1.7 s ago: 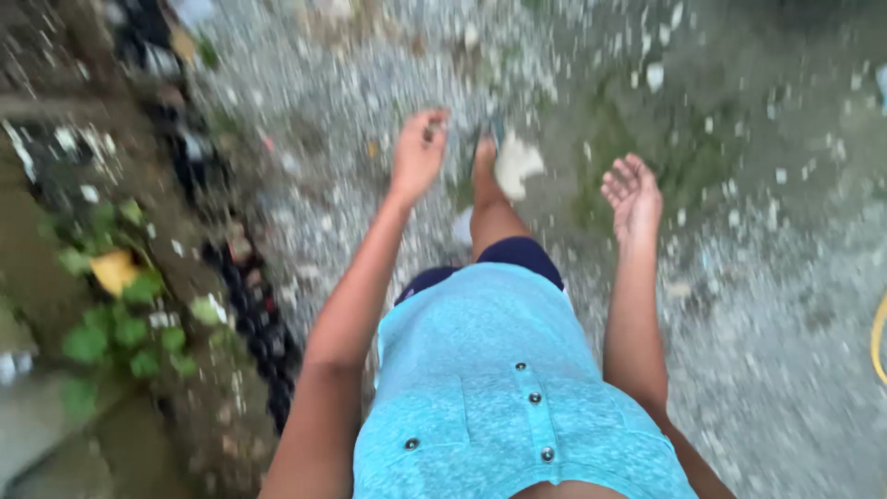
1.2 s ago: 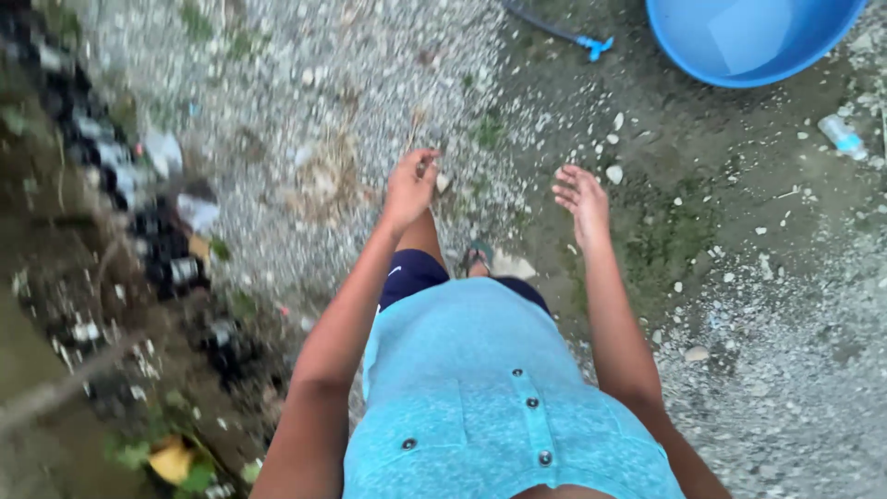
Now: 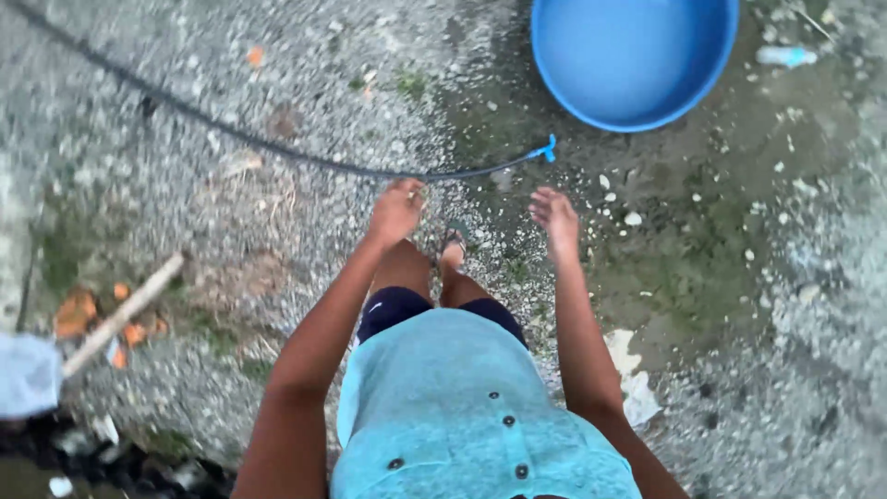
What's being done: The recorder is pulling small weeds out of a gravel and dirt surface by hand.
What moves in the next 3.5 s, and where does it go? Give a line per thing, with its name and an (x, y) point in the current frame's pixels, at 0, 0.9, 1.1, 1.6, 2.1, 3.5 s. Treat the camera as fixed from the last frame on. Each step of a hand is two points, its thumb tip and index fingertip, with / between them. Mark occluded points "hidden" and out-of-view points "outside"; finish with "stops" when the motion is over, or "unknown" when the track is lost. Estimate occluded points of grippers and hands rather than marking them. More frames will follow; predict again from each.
left hand: (419, 197)/(420, 189) (372, 134)/(373, 130) (382, 140)/(383, 138) (414, 132)/(416, 130) (425, 98)/(436, 85) (418, 89)/(420, 90)
right hand: (555, 195)/(543, 190) (426, 139)/(427, 136) (424, 129)/(425, 134) (443, 142)/(446, 138) (450, 120)/(455, 118) (452, 128)/(459, 125)

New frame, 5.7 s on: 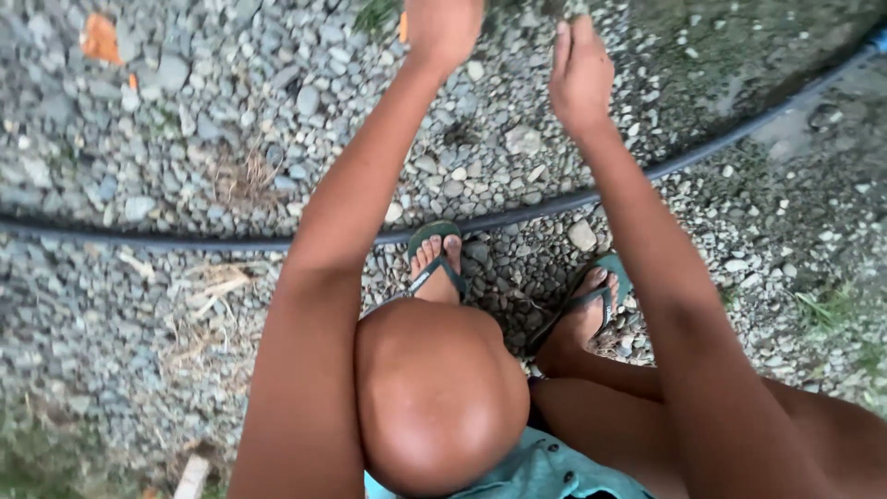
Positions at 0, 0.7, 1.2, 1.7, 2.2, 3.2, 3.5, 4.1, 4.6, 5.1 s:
bunch of green weeds: hidden (576, 22) (807, 194) (777, 234) (782, 233) (797, 244) (793, 236) (802, 251) (808, 233) (811, 239)
small dark green weed: (728, 295) (728, 295) (728, 295) (728, 295) (728, 295) (728, 295) (728, 295) (730, 273) (741, 279) (709, 266)
right hand: (550, 40)/(560, 46) (702, 173)/(683, 148) (815, 275)/(800, 282) (778, 288)/(807, 274) (770, 276)/(762, 284) (775, 275)/(763, 281) (773, 282)/(761, 287) (710, 274)/(720, 282) (755, 297)/(746, 296) (708, 272)/(713, 272)

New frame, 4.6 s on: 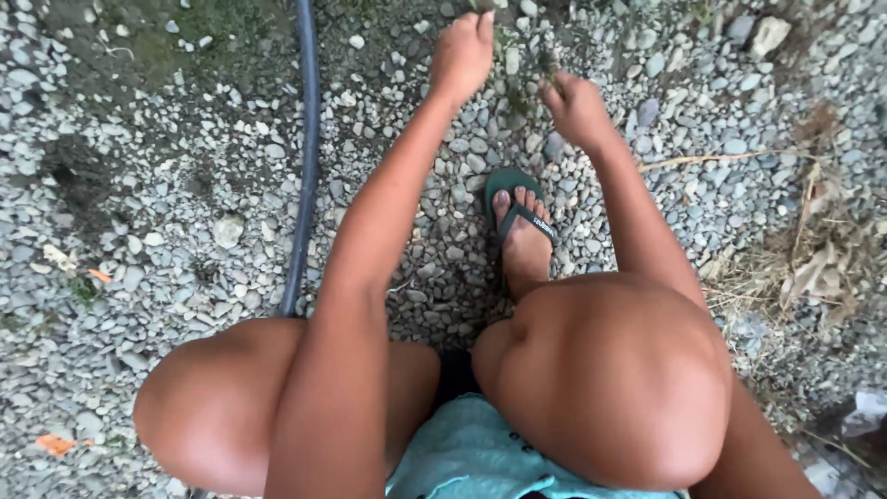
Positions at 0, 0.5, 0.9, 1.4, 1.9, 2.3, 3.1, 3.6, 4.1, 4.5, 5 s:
bunch of green weeds: (484, 10) (489, 12) (493, 11) (486, 15) (496, 26) (525, 19) (517, 28) (530, 30) (495, 33) (496, 25) (496, 37)
small dark green weed: (518, 94) (510, 100) (515, 99) (564, 75) hidden hidden hidden hidden hidden hidden hidden
leafy grass tuft: hidden hidden hidden hidden outside outside (603, 13) (588, 78) (580, 1) outside outside
left hand: (491, 14)/(483, 32) (495, 9)/(486, 31) (498, 11)/(487, 33) (488, 11)/(479, 30) (508, 32)/(495, 52) (533, 22)/(519, 45) (522, 26)/(507, 47) (538, 35)/(522, 54) (501, 32)/(489, 53) (506, 32)/(493, 52) (500, 42)/(487, 62)
right hand: (544, 92)/(546, 95) (519, 103)/(526, 94) (522, 111)/(528, 106) (558, 93)/(559, 91) (611, 7)/outside (596, 19)/(608, 8) (600, 43)/(607, 57) (591, 87)/(598, 95) (580, 11)/outside (590, 0)/outside (564, 5)/outside

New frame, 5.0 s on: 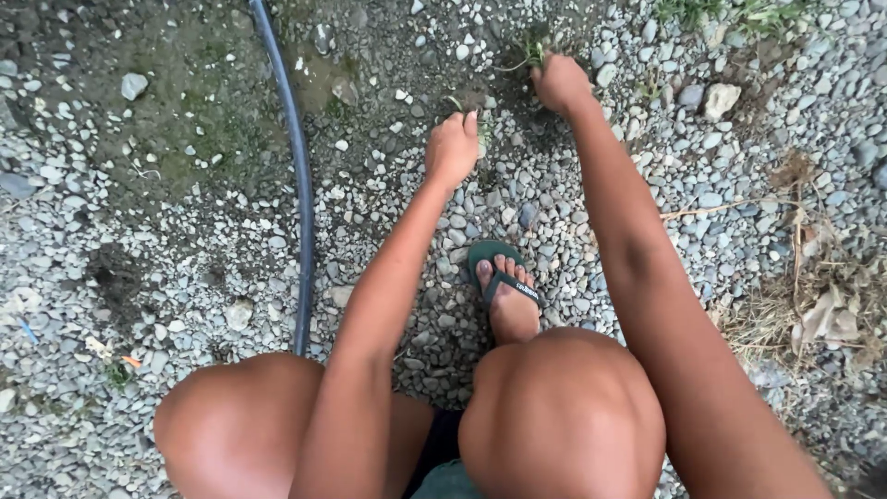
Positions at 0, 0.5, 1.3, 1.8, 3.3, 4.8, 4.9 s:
bunch of green weeds: (470, 108) (464, 79) (570, 77) (589, 86) (600, 66) (592, 80) (594, 78)
leafy grass tuft: (532, 53) (485, 80) hidden hidden hidden hidden hidden
small weed with muddy roots: (766, 17) (766, 17) (766, 17) (766, 17) (766, 17) (734, 32) (740, 40)
left hand: (472, 112)/(465, 129) (461, 77)/(464, 95) (582, 71)/(569, 87) (601, 90)/(586, 94) (597, 84)/(587, 73) (585, 96)/(574, 85) (589, 93)/(579, 80)
right hand: (532, 72)/(541, 65) (483, 95)/(485, 79) (610, 136)/(624, 106) (646, 117)/(650, 114) (655, 26)/(659, 30) (724, 43)/(724, 57) (715, 53)/(714, 68)

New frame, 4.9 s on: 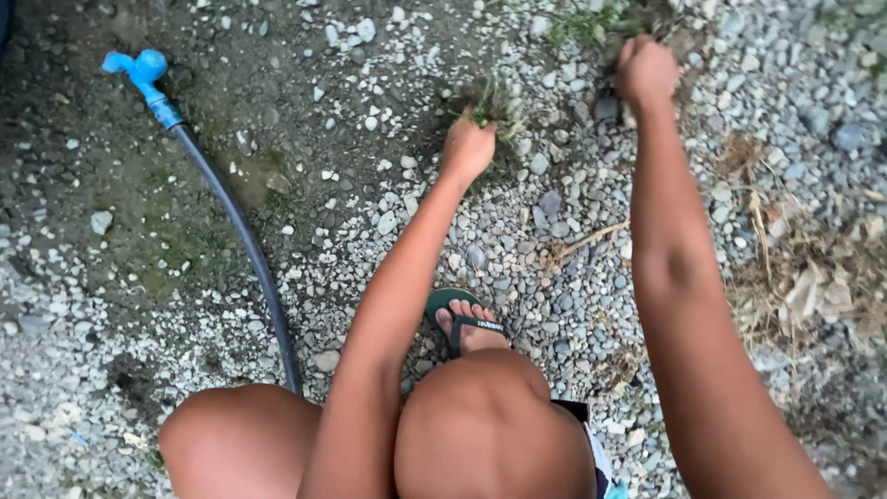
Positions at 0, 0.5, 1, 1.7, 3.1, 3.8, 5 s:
bunch of green weeds: (488, 111) (498, 119) (609, 176) (770, 280) stops
small weed with muddy roots: (643, 25) (561, 103) hidden hidden hidden hidden hidden
green weed clump: (585, 26) (585, 26) (585, 26) (585, 26) (585, 26) (541, 24) hidden
left hand: (493, 122)/(482, 110) (492, 137)/(483, 120) (605, 209)/(605, 186) (514, 147)/(516, 119) (499, 136)/(497, 112) (495, 134)/(490, 120) (483, 134)/(479, 118)
right hand: (623, 42)/(629, 55) (562, 127)/(568, 133) (604, 220)/(593, 209) (558, 95)/(567, 81) (565, 41)/(579, 21) (573, 40)/(573, 38) unknown

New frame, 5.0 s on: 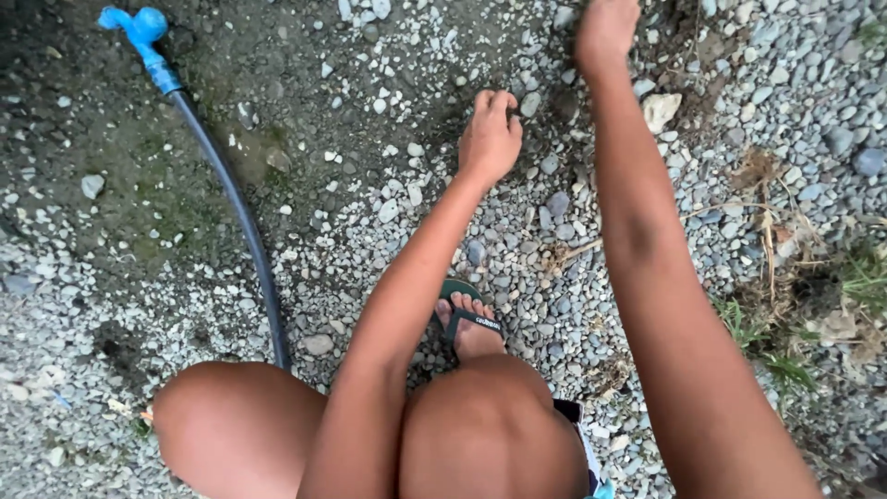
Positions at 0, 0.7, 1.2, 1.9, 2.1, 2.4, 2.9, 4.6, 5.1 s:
green weed clump: hidden (570, 51) outside hidden hidden hidden hidden hidden hidden
thin-bladed grass tuft: hidden hidden hidden outside outside outside outside (791, 247) hidden
left hand: (514, 120)/(512, 104) (476, 54)/(477, 35) outside outside outside outside outside unknown

